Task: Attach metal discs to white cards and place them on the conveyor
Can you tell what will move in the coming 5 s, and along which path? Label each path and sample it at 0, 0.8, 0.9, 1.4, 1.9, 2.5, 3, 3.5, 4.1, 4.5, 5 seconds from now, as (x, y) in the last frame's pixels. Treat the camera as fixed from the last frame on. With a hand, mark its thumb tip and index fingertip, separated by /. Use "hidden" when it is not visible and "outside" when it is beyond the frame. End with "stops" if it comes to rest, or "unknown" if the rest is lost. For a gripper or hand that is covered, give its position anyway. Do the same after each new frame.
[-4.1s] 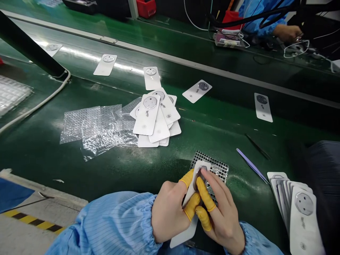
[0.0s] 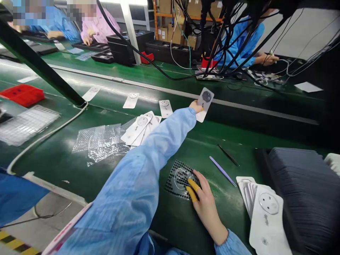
clear sheet of black discs: (182, 180) (179, 184) (180, 184) (182, 182) (179, 183) (181, 169) (181, 169) (181, 169) (180, 189) (183, 185) (184, 181)
white card with gray disc: (205, 105) (165, 179) (165, 179) (169, 180) (161, 173) (168, 181) (165, 179) (161, 185) (152, 168) (166, 193) (167, 197)
left hand: (204, 106)/(201, 96) (175, 180)/(174, 181) (175, 182)/(175, 182) (171, 186)/(174, 191) (161, 173)/(158, 150) (166, 192)/(169, 165) (164, 190)/(168, 172) (168, 174)/(167, 169) (156, 160)/(155, 149) (175, 183)/(175, 183) (173, 182)/(174, 188)
right hand: (192, 188)/(188, 180) (187, 189)/(183, 179) (181, 187)/(176, 180) (178, 189)/(172, 182) (178, 180)/(176, 179) (175, 191)/(170, 185) (171, 193)/(165, 180) (177, 185)/(179, 170) (186, 185)/(186, 176) (189, 180)/(185, 172) (179, 189)/(174, 179)

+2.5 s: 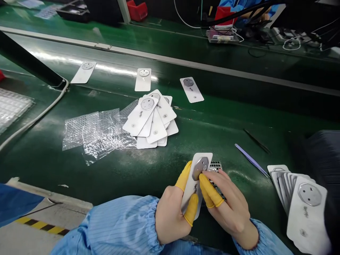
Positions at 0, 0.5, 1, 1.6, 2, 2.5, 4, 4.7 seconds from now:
clear sheet of black discs: (215, 170) (215, 170) (215, 170) (206, 187) (213, 185) (214, 179) (204, 177) (203, 169)
white card with gray disc: (196, 184) (194, 183) (190, 190) (170, 167) (189, 194) (191, 200) (178, 184) (211, 213)
left hand: (198, 200)/(197, 165) (195, 198)/(199, 175) (200, 179)/(194, 168) (177, 158)/(172, 142) (207, 186)/(202, 182) (203, 184)/(202, 189) (186, 172)/(181, 161) (219, 217)/(223, 206)
right hand: (207, 194)/(200, 189) (202, 198)/(194, 184) (211, 190)/(215, 173) (214, 182)/(212, 172) (221, 180)/(216, 170) (209, 190)/(203, 181) (204, 170)/(199, 169) (230, 206)/(229, 207)

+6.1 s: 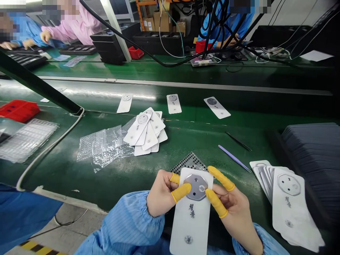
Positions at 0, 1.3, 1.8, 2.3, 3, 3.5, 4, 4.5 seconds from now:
clear sheet of black discs: (190, 164) (190, 164) (205, 180) (197, 178) (200, 173) (195, 170) (192, 156) (192, 156)
white card with gray disc: (192, 212) (286, 194) stops
white card with gray disc: (217, 108) (237, 100) (169, 145) (184, 195) (187, 189) (162, 157) (165, 169) (169, 171)
left hand: (200, 187)/(175, 197) (229, 92)/(224, 86) (168, 125)/(171, 126) (194, 174)/(192, 181) (195, 179)/(194, 177) (168, 154)/(162, 138) (182, 177)/(186, 172) (180, 171)/(180, 161)
right hand: (209, 192)/(210, 169) (237, 193)/(238, 176) (219, 172)/(215, 171) (198, 182)/(193, 177) (196, 181)/(191, 177) (196, 173)/(193, 170) (194, 184)/(184, 178) (184, 187)/(180, 179)

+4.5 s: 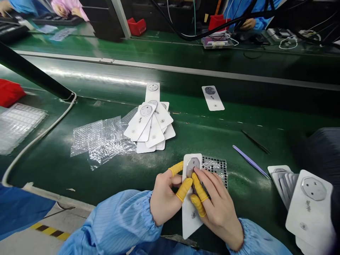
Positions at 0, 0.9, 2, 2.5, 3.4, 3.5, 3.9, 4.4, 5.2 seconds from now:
clear sheet of black discs: (215, 172) (215, 172) (215, 172) (226, 188) (210, 184) (210, 183) (208, 182) (206, 185) (209, 178)
white card with gray disc: (192, 196) (191, 194) (191, 181) (185, 186) (202, 209) (203, 208) (201, 207) (171, 177) (217, 222)
left hand: (195, 181)/(192, 166) (201, 178)/(195, 169) (194, 171)/(191, 165) (197, 178)/(199, 175) (213, 189)/(207, 197) (212, 187)/(207, 196) (207, 182)/(204, 193) (174, 170)/(166, 143) (217, 215)/(211, 225)
right hand: (196, 196)/(191, 186) (209, 188)/(214, 168) (215, 182)/(224, 159) (227, 180)/(224, 171) (216, 193)/(206, 187) (218, 195)/(205, 188) (212, 190)/(200, 182) (212, 177)/(209, 175) (235, 211)/(221, 196)

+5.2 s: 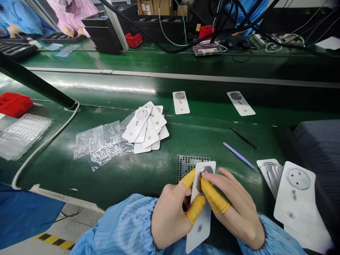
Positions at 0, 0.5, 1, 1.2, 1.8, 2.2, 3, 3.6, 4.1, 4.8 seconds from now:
white card with gray disc: (201, 206) (204, 208) (207, 205) (204, 202) (203, 197) (206, 204) (192, 188) (177, 174) (177, 165) (172, 186)
white card with gray disc: (241, 103) (241, 103) (241, 103) (241, 103) (241, 103) (241, 103) (241, 103) (263, 97) (272, 101) (148, 124)
left hand: (202, 201)/(196, 209) (207, 206)/(207, 197) (205, 188)/(207, 173) (205, 188)/(204, 175) (205, 171)/(202, 165) (208, 180)/(204, 186) (195, 176)/(194, 179) (179, 160)/(180, 167) (177, 151)/(178, 156) (179, 156)/(179, 159)
right hand: (218, 197)/(203, 183) (213, 202)/(201, 186) (219, 208)/(207, 185) (218, 209)/(206, 185) (215, 177)/(218, 159) (216, 184)/(218, 167) (202, 175)/(197, 160) (253, 97)/(257, 94) (282, 90)/(280, 90) (155, 121)/(157, 122)

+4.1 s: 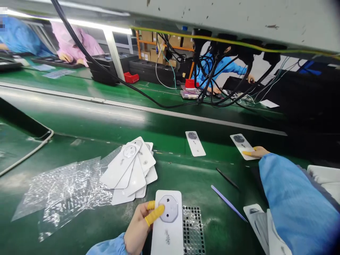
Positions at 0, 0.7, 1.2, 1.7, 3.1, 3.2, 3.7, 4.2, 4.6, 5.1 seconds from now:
clear sheet of black discs: (193, 230) (193, 230) (193, 230) (193, 230) (199, 241) (199, 228) (184, 243) (184, 235) (190, 230) (190, 230)
white card with gray disc: (167, 230) outside outside outside outside stops
white card with gray disc: (244, 147) (136, 168) stops
white card with gray disc: (195, 143) (195, 143) (195, 143) (195, 143) (170, 204) (155, 236) outside outside (166, 248) outside
left hand: (166, 206)/(167, 210) (169, 214)/(168, 214) (174, 229)/(178, 227) (234, 237)/(230, 225) (178, 173)/(180, 172) (165, 196)/(170, 197) (187, 250)/(187, 248) (179, 247)/(183, 246) (162, 232)/(146, 191) outside/(177, 251)
right hand: (249, 139)/(248, 138) (144, 163)/(145, 162) (189, 218)/(186, 196) outside/(264, 237) (216, 249)/(213, 216) (217, 246)/(216, 217) (197, 254)/(189, 245) (188, 239)/(186, 237) (192, 242)/(192, 241) outside

